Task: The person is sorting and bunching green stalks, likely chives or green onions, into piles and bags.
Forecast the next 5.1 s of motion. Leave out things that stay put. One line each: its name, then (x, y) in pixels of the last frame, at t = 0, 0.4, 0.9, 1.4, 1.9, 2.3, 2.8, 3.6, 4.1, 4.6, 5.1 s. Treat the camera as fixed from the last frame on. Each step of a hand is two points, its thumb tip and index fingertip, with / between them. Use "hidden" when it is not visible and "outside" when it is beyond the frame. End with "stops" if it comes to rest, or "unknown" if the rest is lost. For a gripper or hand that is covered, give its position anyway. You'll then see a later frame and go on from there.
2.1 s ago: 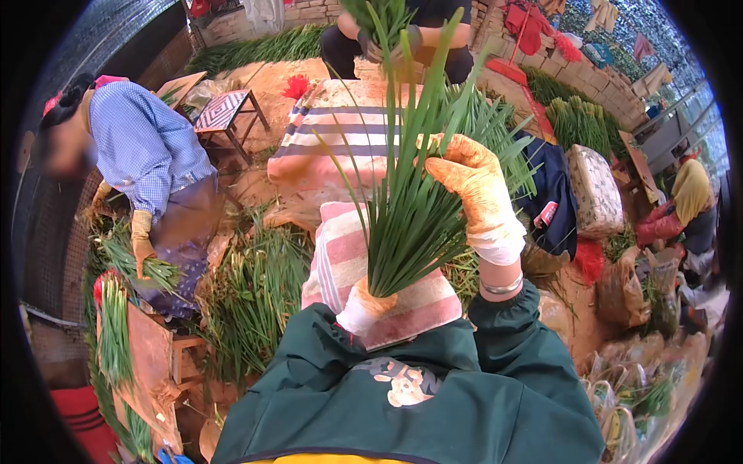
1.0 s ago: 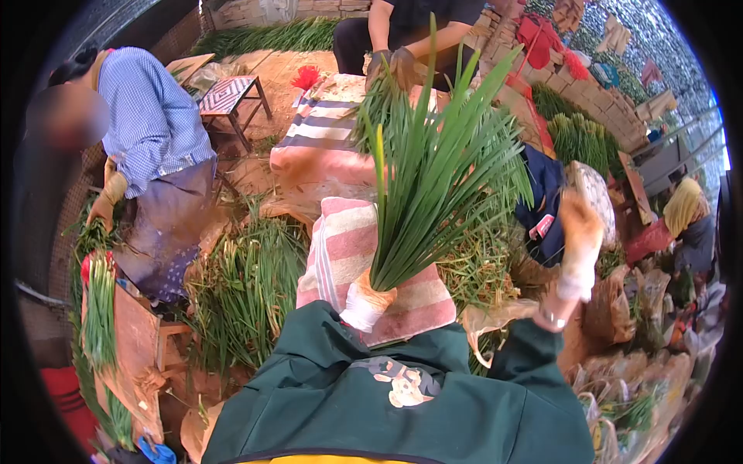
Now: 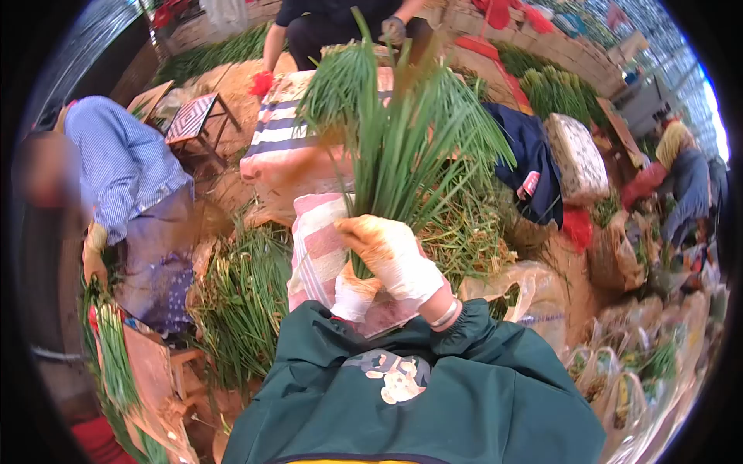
trimmed bunch of green chives: (389, 180) (375, 168) (381, 216) (371, 209) (368, 193) (439, 170) (450, 157) (432, 112) (426, 122) hidden hidden
translucent plastic bag with blue print: (529, 297) (529, 297) (529, 297) (529, 297) (529, 297) (529, 297) (529, 297) (529, 297) (529, 297) (572, 306) (581, 300)
left hand: (382, 271)/(370, 249) (377, 273)/(372, 257) (384, 310)/(391, 304) (360, 307)/(378, 314) (257, 198)/(361, 267) (453, 177)/(436, 149) (447, 126)/(446, 123) (420, 87)/(406, 71) (415, 99)/(401, 92) (500, 336)/(507, 320) (559, 264)/(562, 268)
right hand: (349, 239)/(344, 228) (371, 184)/(359, 189) (430, 293)/(426, 272) (385, 322)/(348, 307) (368, 231)/(345, 173) (428, 102)/(411, 95) (439, 147)/(460, 123) (437, 120)/(451, 94) (535, 308)/(547, 297) (524, 319)/(524, 309) (540, 352)/(549, 345)

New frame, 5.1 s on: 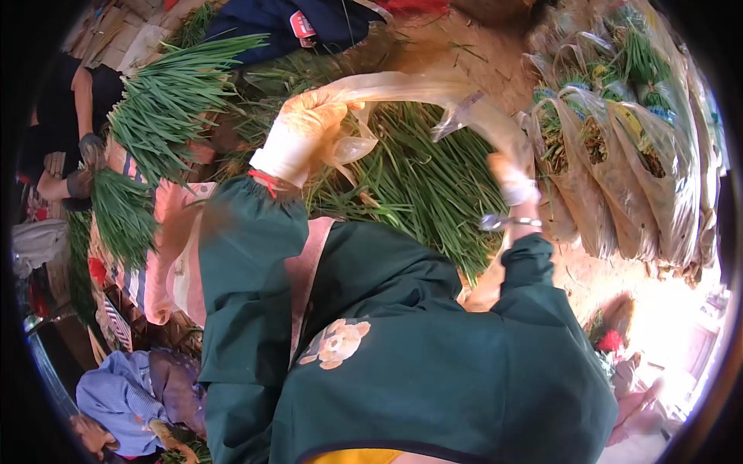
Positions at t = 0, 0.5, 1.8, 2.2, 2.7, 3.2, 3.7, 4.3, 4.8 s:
translucent plastic bag with blue print: (447, 102) (476, 130) (445, 95) (449, 104) (424, 95) (420, 103) (410, 110) stops
bunch of chives with yellowed leaves: hidden hidden hidden hidden (403, 161) (406, 169) (421, 187) (420, 192) (429, 190)
left hand: (347, 109)/(358, 108) (331, 94)/(344, 93) (343, 109)/(357, 113) (340, 112)/(355, 115) (332, 119)/(347, 123) (316, 163)/(303, 140) (391, 165)/(398, 167) (397, 176)/(412, 177) (398, 160)/(390, 155)
right hand: (491, 156)/(494, 138) (424, 181)/(427, 156) (375, 158)/(381, 134) (366, 184)/(381, 148) (369, 172)/(378, 150) (408, 187)/(414, 172) (429, 198)/(414, 187) (399, 201)/(421, 166) (442, 188)/(426, 183)

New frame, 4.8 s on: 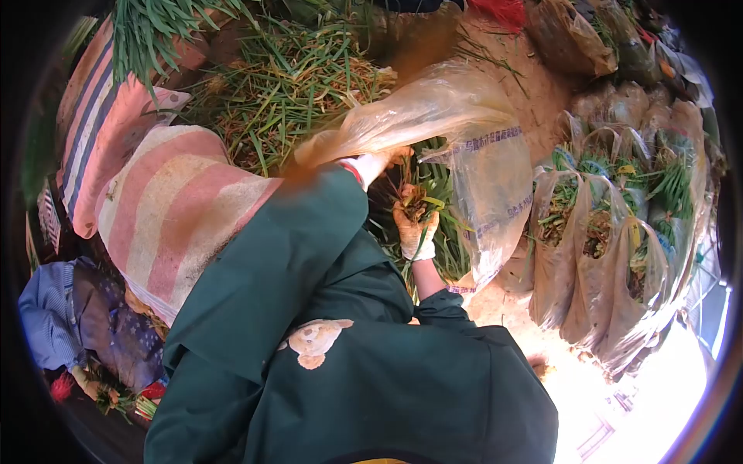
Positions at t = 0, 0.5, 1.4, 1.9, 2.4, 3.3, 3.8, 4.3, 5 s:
bunch of chives with yellowed leaves: (418, 203) (437, 235) (464, 239) (463, 253) (435, 224) (655, 277) hidden (55, 304) (162, 206)
left hand: (401, 156)/(393, 145) (391, 172)/(392, 155) (421, 228)/(440, 205) (463, 211)/(471, 197) (480, 247)/(480, 198) (311, 304)/(365, 296) unknown
right hand: (432, 207)/(418, 194) (462, 240)/(480, 232) (496, 230)/(520, 219) (490, 232)/(507, 216) (484, 251)/(484, 221) unknown

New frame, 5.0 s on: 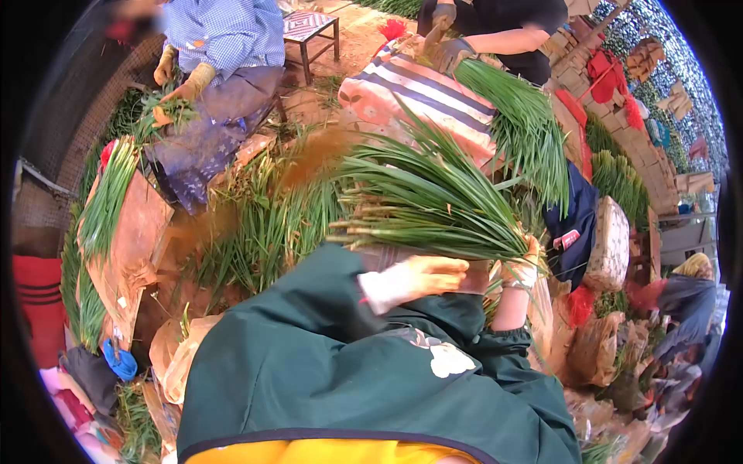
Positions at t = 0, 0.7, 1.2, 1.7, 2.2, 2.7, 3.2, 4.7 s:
bunch of chives with yellowed leaves: (441, 203) (492, 231) (498, 220) (497, 189) (532, 202) (525, 190) (520, 209) (517, 186)
loose bunch of long green chives: hidden hidden hidden (430, 256) (438, 258) (453, 253) (433, 246) (433, 246)
left hand: (437, 268)/(448, 259) (469, 233)/(509, 186) (501, 209)/(512, 194) (505, 184)/(516, 171) (532, 196)/(550, 185) (528, 186)/(539, 176) (517, 202)/(523, 201) (523, 186)/(522, 196)
right hand: (534, 236)/(523, 228) (541, 226)/(532, 213) (507, 232)/(504, 223) (500, 266)/(498, 259) (521, 257)/(511, 246) (536, 258)/(536, 244) (532, 248)/(525, 237) (572, 230)/(563, 226)

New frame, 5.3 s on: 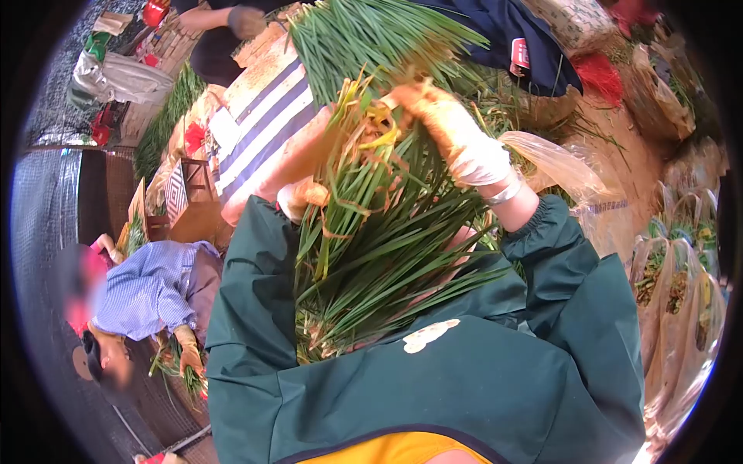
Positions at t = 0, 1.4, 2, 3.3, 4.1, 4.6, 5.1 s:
bunch of chives with yellowed leaves: (348, 180) (265, 179) (295, 146) outside (278, 80) (283, 21) (400, 40)
left hand: (330, 184)/(371, 162) (252, 148)/(272, 126) (219, 322)/(234, 245) (277, 359)/(266, 346) (231, 81)/(252, 46) (312, 19)/(304, 11) (369, 63)/(405, 53)
right hand: (407, 96)/(390, 102) (202, 135)/(209, 102) outside unknown

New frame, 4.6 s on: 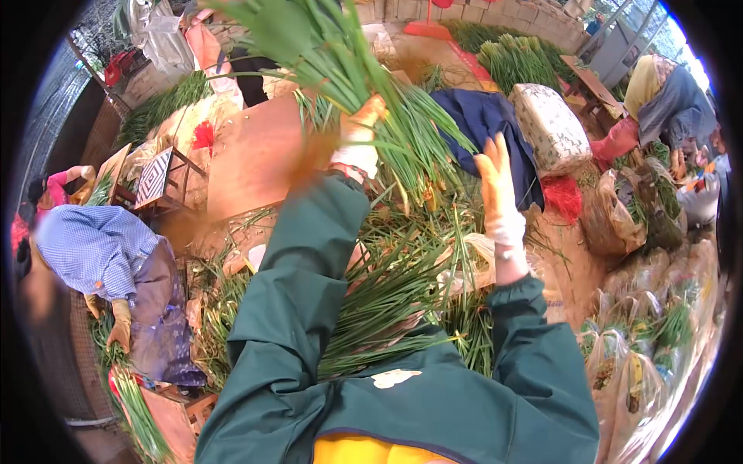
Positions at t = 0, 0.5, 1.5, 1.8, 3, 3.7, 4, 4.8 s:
bunch of chives with yellowed leaves: (360, 87) (428, 140) (419, 161) (407, 168) (419, 134) (365, 168) (346, 173) (295, 173)
left hand: (382, 98)/(376, 87) (396, 148)/(425, 150) (321, 196)/(321, 165) (315, 193)/(320, 166) (391, 178)/(378, 113) (295, 121)/(324, 117) (280, 139)/(301, 126) (254, 131)/(274, 125)
right hand: (472, 165)/(495, 136) (399, 177)/(415, 145) (414, 141)/(410, 144) (406, 146)/(405, 155) (403, 107)/(392, 101) (563, 234)/(563, 217) (489, 239)/(492, 229) (636, 200)/(624, 181)

